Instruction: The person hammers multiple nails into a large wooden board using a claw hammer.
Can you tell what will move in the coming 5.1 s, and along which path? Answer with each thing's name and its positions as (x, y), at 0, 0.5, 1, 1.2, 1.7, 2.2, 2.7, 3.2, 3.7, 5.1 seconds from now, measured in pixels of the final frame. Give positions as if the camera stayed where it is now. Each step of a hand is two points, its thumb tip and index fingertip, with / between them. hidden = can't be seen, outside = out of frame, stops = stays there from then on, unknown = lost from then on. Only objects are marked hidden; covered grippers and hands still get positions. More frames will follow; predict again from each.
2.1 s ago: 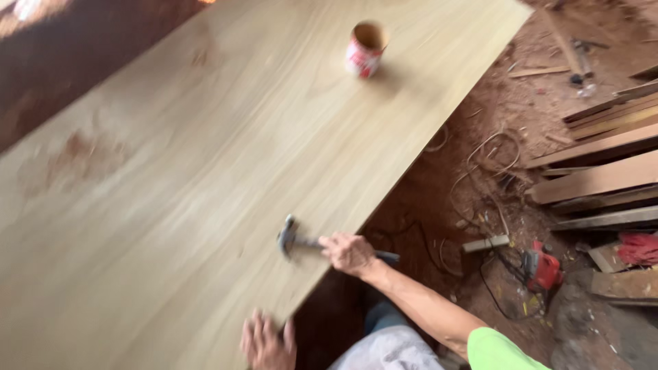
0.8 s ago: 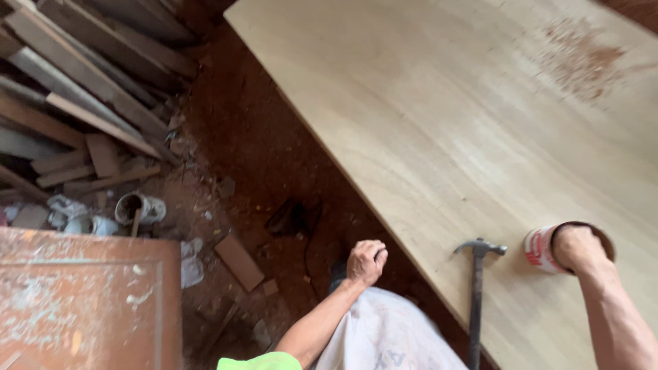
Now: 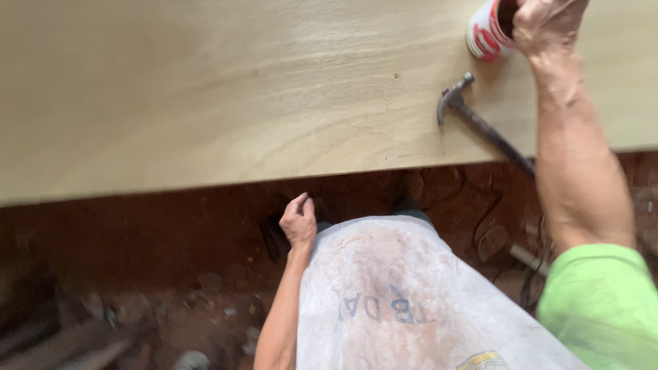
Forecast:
claw hammer: (483, 127) (483, 127) (483, 127) (483, 127) (457, 128) (402, 206) (340, 202) (342, 201) (330, 193) (387, 218)
red and white can: (496, 27) (443, 45) stops
left hand: (307, 200)/(304, 194) (330, 200)/(328, 193) (353, 189)/(354, 183) (347, 188)/(348, 185) (291, 164)/(286, 159) (306, 167)/(306, 158) (308, 169)/(304, 157) (309, 176)/(306, 158) (300, 182)/(297, 156) (348, 133)/(350, 131)
right hand: (514, 12)/(509, 18) (408, 90)/(413, 88) (359, 179)/(354, 180) (358, 182)/(353, 184) (463, 152)/(467, 129) (394, 219)/(391, 207) (333, 207)/(342, 188) (334, 210)/(341, 194) (329, 207)/(334, 195) (381, 232)/(392, 219)

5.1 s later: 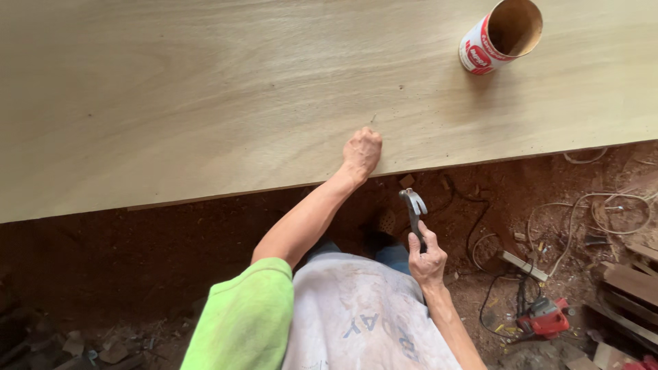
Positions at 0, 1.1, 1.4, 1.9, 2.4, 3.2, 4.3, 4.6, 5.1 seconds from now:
claw hammer: (415, 221) (408, 204) (393, 207) (342, 201) (310, 196) (314, 189) (376, 220) (399, 229) (390, 216)
small metal nail: hidden hidden (269, 175) (259, 182) (256, 183) hidden hidden hidden hidden
small metal nail: (372, 120) (372, 120) (372, 120) (372, 120) (372, 120) (372, 120) (372, 120) (330, 140) (284, 161)
left hand: (369, 142)/(371, 140) (358, 154)/(352, 153) (297, 171)/(295, 162) (297, 177)/(293, 174) (301, 178)/(288, 164) (289, 181)/(277, 171) (338, 172)/(331, 166) (380, 148)/(375, 149) (345, 156)/(346, 152)
right hand: (412, 235)/(422, 222) (409, 218)/(419, 203) (397, 219)/(402, 205) (349, 214)/(352, 194) (324, 206)/(324, 192) (326, 206)/(327, 192) (380, 232)/(381, 217) (401, 242)/(406, 229) (399, 229)/(401, 213)

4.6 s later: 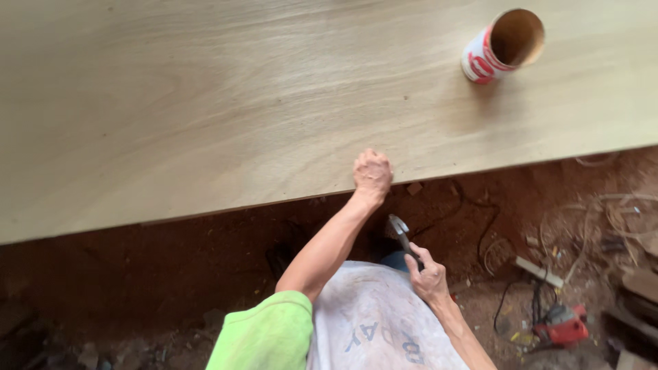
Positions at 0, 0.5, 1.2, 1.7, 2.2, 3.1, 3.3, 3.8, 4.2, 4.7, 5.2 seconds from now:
claw hammer: (406, 244) (401, 228) (336, 223) (304, 212) (301, 201) (301, 198) (300, 202) (290, 202) (291, 197) (421, 195) (401, 168)
small metal nail: (385, 164) (385, 164) (385, 164) (385, 164) (385, 164) (385, 164) (385, 164) (385, 164) (385, 164) (368, 157) (292, 201)
small metal nail: (338, 158) (296, 176) (251, 195) (264, 193) (272, 191) hidden hidden hidden hidden hidden hidden
left hand: (385, 161)/(380, 162) (352, 170)/(353, 166) (265, 188)/(262, 184) (272, 191)/(257, 180) (273, 194)/(257, 183) (269, 196)/(251, 189) (268, 195)/(251, 189) (266, 198)/(250, 190) (268, 199)/(247, 192) (375, 165)/(365, 161) (360, 161)/(356, 160)
right hand: (407, 256)/(411, 243) (405, 242)/(407, 227) (341, 239)/(337, 215) (310, 223)/(305, 204) (308, 214)/(303, 198) (310, 218)/(307, 201) (310, 214)/(304, 199) (306, 216)/(300, 205) (309, 212)/(301, 200) (423, 212)/(428, 196) (408, 186)/(409, 171)

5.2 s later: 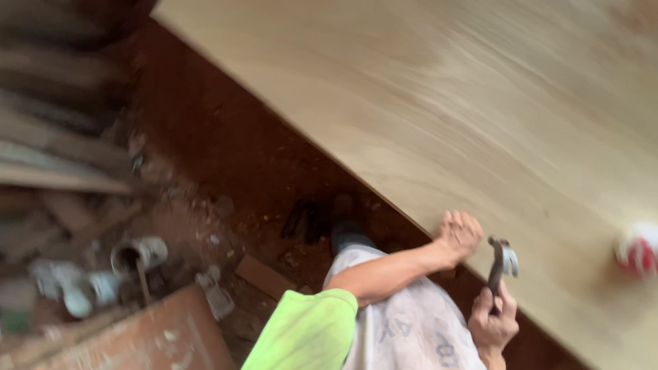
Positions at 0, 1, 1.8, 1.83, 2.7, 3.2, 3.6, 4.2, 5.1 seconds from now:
claw hammer: (497, 275) (358, 195) (315, 169) (314, 169) (323, 158) (318, 152) (321, 151) (338, 170) (421, 289)
small metal nail: (418, 213) (268, 151) (267, 155) (268, 154) hidden hidden hidden hidden hidden
left hand: (467, 234)/(464, 229) (297, 148)/(296, 145) (299, 150)/(285, 141) (299, 149)/(285, 140) (316, 161)/(309, 162) (316, 164)/(308, 164) (318, 164)/(309, 165) (321, 168)/(304, 158) (402, 224)/(418, 189)
right hand: (487, 292)/(500, 284) (364, 211)/(364, 196) (317, 180)/(320, 168) (316, 180)/(319, 168) (325, 173)/(327, 166) (321, 173)/(323, 161) (324, 170)/(323, 158) (344, 183)/(346, 172) (413, 299)/(419, 297)

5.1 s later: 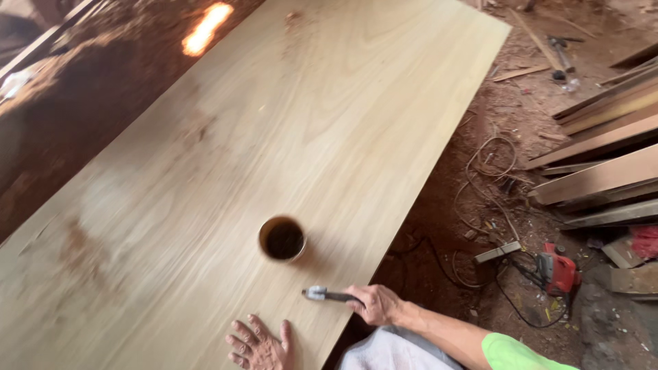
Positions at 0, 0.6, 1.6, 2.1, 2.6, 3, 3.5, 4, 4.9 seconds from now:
claw hammer: (337, 296) (332, 291) (346, 279) (346, 265) (345, 263) (321, 267) (226, 353) (227, 362) (228, 366)
left hand: (284, 321)/(247, 315) (241, 351)/(205, 356) (308, 227)/(309, 221) (302, 195)/(307, 198) (291, 186)/(294, 187) (258, 215)/(250, 208) outside outside outside
right hand: (347, 304)/(346, 295) (345, 302)/(340, 285) (359, 284)/(347, 274) (356, 270)/(345, 260) (351, 268)/(340, 259) (332, 274)/(323, 261) (251, 352)/(235, 346) (251, 362)/(235, 358) (252, 367)/(238, 365)

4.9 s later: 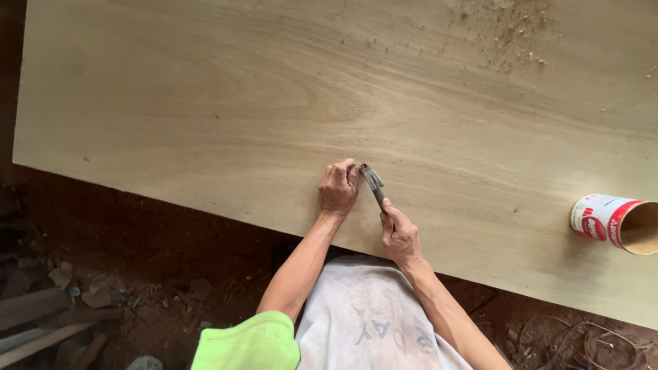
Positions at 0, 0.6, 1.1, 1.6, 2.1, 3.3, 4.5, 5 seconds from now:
claw hammer: (378, 194) (382, 195) (377, 193) (387, 195) (421, 205) (433, 216) (464, 227) (482, 236)
left hand: (357, 168)/(350, 163) (359, 171)/(352, 166) (351, 170)/(347, 159) (348, 172)/(347, 160) (364, 166)/(361, 165) (343, 161)/(342, 160) (290, 207)/(277, 221) (200, 189)/(202, 202)
right hand: (385, 216)/(386, 205) (386, 215)/(389, 200) (383, 216)/(386, 202) (386, 216)/(389, 203) (421, 224)/(427, 210) (444, 236)/(451, 223) (540, 204)/(548, 200) (497, 263)/(516, 265)

